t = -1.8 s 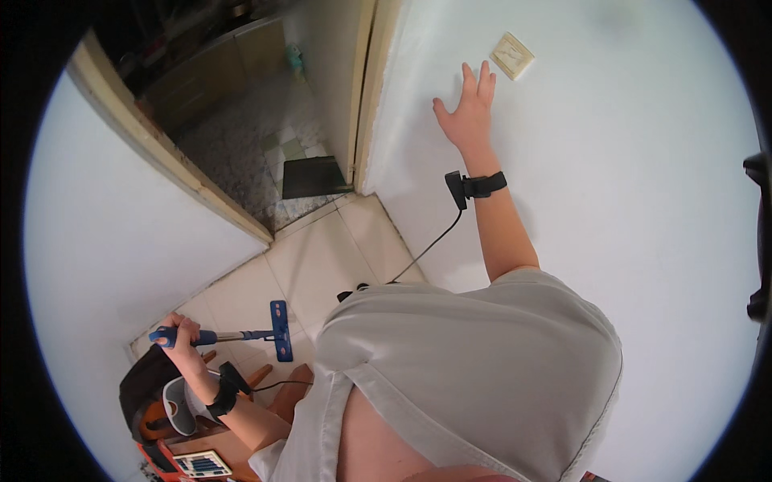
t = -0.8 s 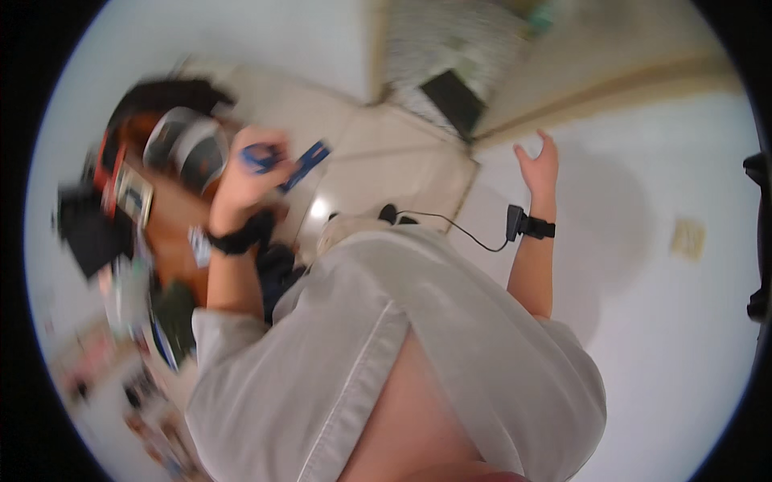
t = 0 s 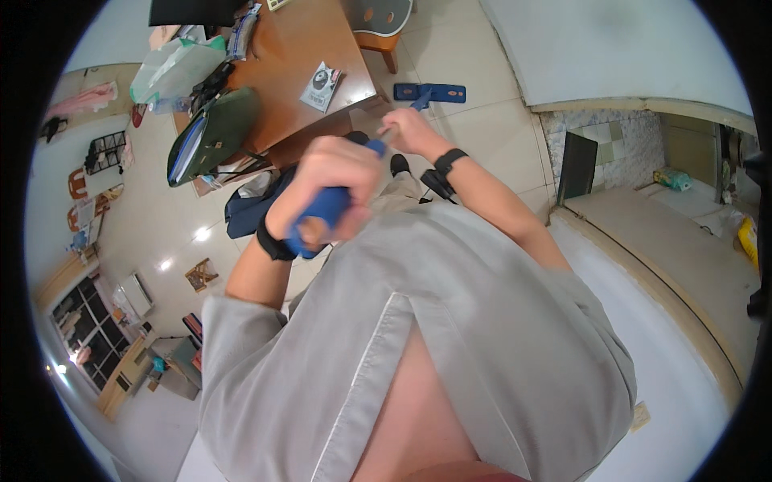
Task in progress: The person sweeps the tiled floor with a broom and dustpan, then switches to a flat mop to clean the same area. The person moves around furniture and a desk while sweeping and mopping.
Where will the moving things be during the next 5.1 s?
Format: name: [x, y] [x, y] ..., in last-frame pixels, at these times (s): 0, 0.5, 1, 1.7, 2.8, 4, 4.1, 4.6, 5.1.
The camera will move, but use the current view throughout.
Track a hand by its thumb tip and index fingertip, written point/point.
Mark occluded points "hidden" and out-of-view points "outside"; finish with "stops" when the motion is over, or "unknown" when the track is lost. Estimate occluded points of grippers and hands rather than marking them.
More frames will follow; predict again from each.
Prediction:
blue flat mop: [388, 131] [400, 148] [546, 199] [528, 244] [464, 207] [478, 270] [480, 268] [448, 282] [481, 284]
left hand: [369, 226]/[344, 205] [304, 190]/[297, 196] [562, 214]/[550, 200] [469, 322]/[502, 306] [416, 218]/[409, 209] [432, 327]/[441, 298] [431, 320]/[438, 293] [386, 338]/[391, 310] [434, 344]/[438, 323]
right hand: [382, 140]/[391, 133] [391, 155]/[390, 152] [510, 183]/[512, 188] [492, 203]/[502, 219] [445, 190]/[447, 191] [463, 245]/[468, 248] [467, 244]/[472, 248] [433, 249]/[438, 256] [468, 249]/[472, 255]

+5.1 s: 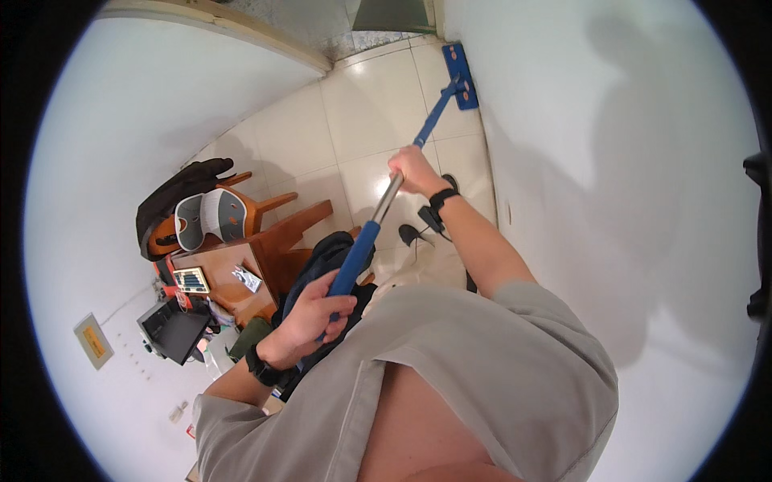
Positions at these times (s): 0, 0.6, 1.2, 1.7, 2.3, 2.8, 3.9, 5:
blue flat mop: [394, 184] [391, 167] [383, 156] [375, 172] [381, 175] [379, 169] [318, 220] [359, 227]
left hand: [353, 302]/[357, 279] [348, 282]/[352, 261] [331, 276]/[341, 249] [328, 286]/[351, 266] [339, 290]/[349, 280] [336, 289]/[344, 282] [270, 349]/[272, 334] [340, 379]/[342, 362]
right hand: [393, 180]/[399, 176] [390, 162]/[400, 158] [386, 158]/[391, 152] [386, 176]/[385, 171] [393, 180]/[392, 174] [392, 179]/[390, 172] [331, 220]/[332, 212] [370, 211]/[384, 205]

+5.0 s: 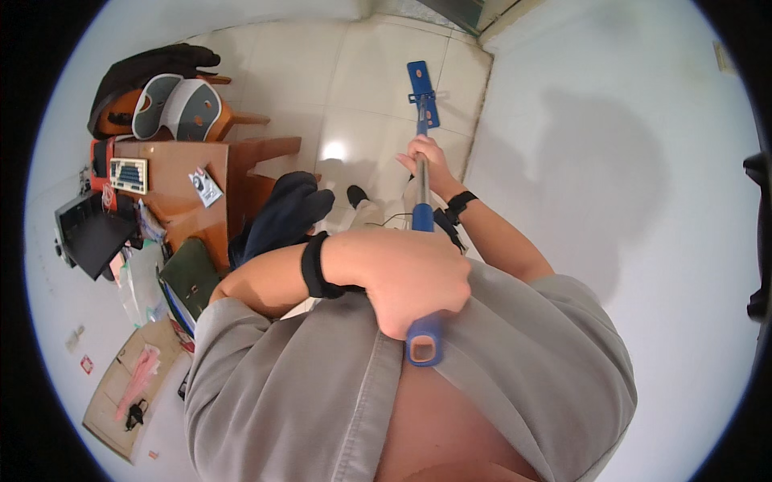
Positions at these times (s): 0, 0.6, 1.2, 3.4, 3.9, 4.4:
blue flat mop: [422, 169] [267, 255] [373, 255] [397, 375] [347, 392] [287, 400]
left hand: [399, 322]/[411, 299] [237, 381]/[231, 377] [321, 372]/[310, 367] [378, 457]/[380, 450] [328, 463]/[334, 459] [282, 461]/[275, 456]
right hand: [398, 160]/[415, 160] [285, 241]/[288, 232] [365, 235]/[372, 232] [390, 337]/[393, 328] [343, 355]/[345, 352] [288, 366]/[291, 358]

